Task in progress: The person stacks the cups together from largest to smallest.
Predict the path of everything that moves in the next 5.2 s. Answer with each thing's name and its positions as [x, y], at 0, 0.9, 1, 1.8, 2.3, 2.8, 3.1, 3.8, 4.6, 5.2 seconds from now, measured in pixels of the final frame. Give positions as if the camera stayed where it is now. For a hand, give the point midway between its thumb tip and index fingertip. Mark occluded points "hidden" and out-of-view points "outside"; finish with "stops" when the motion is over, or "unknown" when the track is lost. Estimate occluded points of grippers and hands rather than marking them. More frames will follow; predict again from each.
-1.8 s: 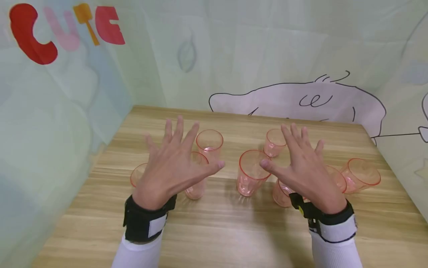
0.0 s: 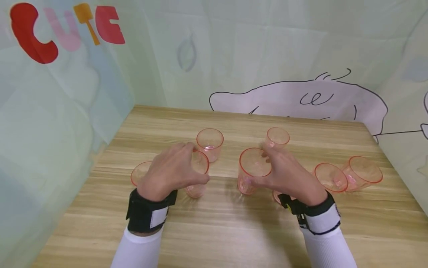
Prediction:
translucent pink plastic cup: [196, 173] [202, 159] [203, 156] [208, 141] [217, 141] [228, 145] [234, 150] [249, 154] [255, 159] [253, 159]
left hand: [189, 170] [196, 151] [196, 150] [194, 131] [198, 130] [214, 136] [226, 141] [248, 145] [254, 150] [253, 150]
right hand: [244, 168] [242, 165] [242, 164] [243, 166] [242, 166] [243, 168] [242, 167] [240, 165] [242, 167] [243, 159]

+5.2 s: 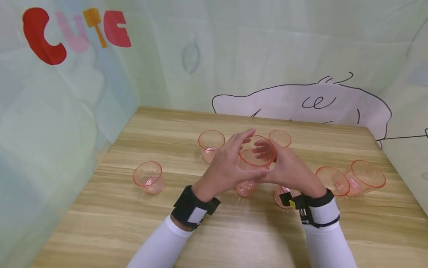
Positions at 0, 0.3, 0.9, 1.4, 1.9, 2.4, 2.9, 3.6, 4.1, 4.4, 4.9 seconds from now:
left hand: [253, 151] [247, 150] [235, 145] [226, 139] [222, 137] [215, 134] [211, 136] [205, 138] [204, 140] [205, 138] [207, 133]

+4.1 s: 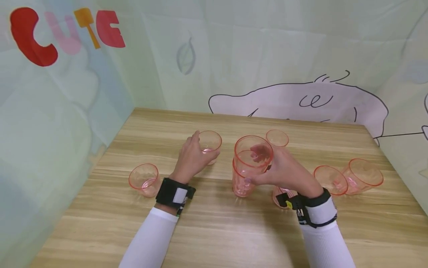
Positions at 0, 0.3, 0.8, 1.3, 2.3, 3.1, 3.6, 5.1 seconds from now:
translucent pink plastic cup: [210, 147] [210, 146] [209, 142] [209, 138] [212, 134] [211, 128] [213, 124] [236, 138]
left hand: [201, 141] [202, 139] [203, 134] [205, 131] [206, 129] [201, 122] [198, 120] [218, 128]

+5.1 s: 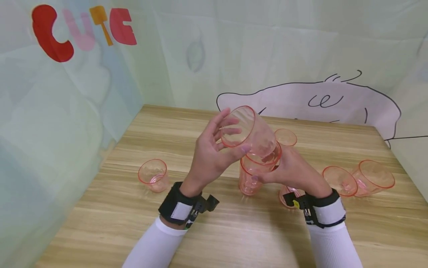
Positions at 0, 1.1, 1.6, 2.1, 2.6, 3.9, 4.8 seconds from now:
translucent pink plastic cup: [249, 134] [262, 147] stops
left hand: [229, 125] [251, 140] [254, 144] [254, 145] [254, 146] [254, 151] [256, 157]
right hand: [247, 163] [244, 160] [247, 161] [246, 163] [248, 163] [272, 166] [279, 173]

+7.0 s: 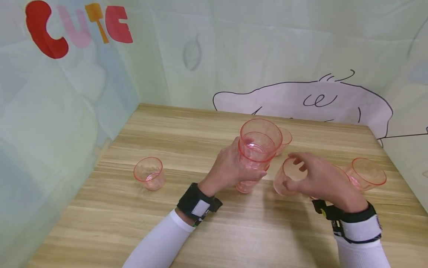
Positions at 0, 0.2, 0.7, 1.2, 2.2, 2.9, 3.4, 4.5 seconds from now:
translucent pink plastic cup: [290, 177] [292, 174] [296, 168] [301, 160] [306, 153] [309, 145] [312, 143] [316, 135]
right hand: [275, 168] [277, 165] [281, 159] [288, 153] [299, 147] [314, 139] [320, 137] [324, 135]

